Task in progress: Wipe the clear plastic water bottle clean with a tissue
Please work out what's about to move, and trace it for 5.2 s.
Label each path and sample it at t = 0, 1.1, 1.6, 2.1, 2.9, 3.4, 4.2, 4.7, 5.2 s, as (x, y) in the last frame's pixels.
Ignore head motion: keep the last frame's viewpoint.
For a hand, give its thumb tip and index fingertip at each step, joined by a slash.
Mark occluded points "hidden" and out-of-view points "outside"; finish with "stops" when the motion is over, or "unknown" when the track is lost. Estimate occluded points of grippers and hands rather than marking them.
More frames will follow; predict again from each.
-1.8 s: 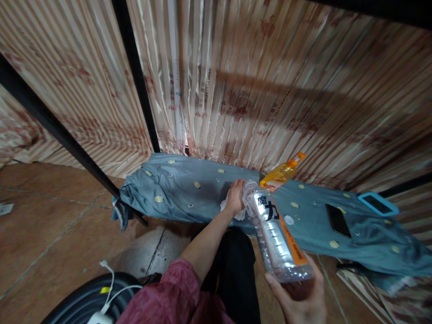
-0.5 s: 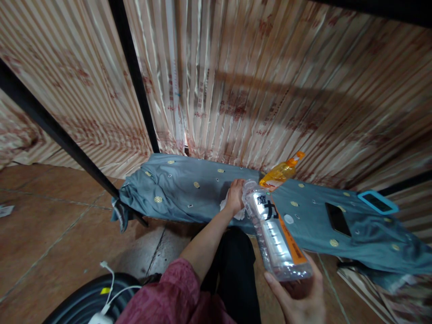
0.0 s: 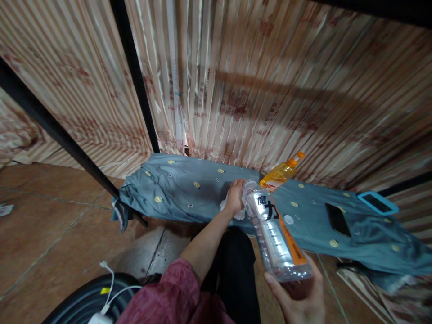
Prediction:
right hand: (267, 266)/(301, 251) (266, 264)/(296, 251) (265, 263)/(291, 251) unknown

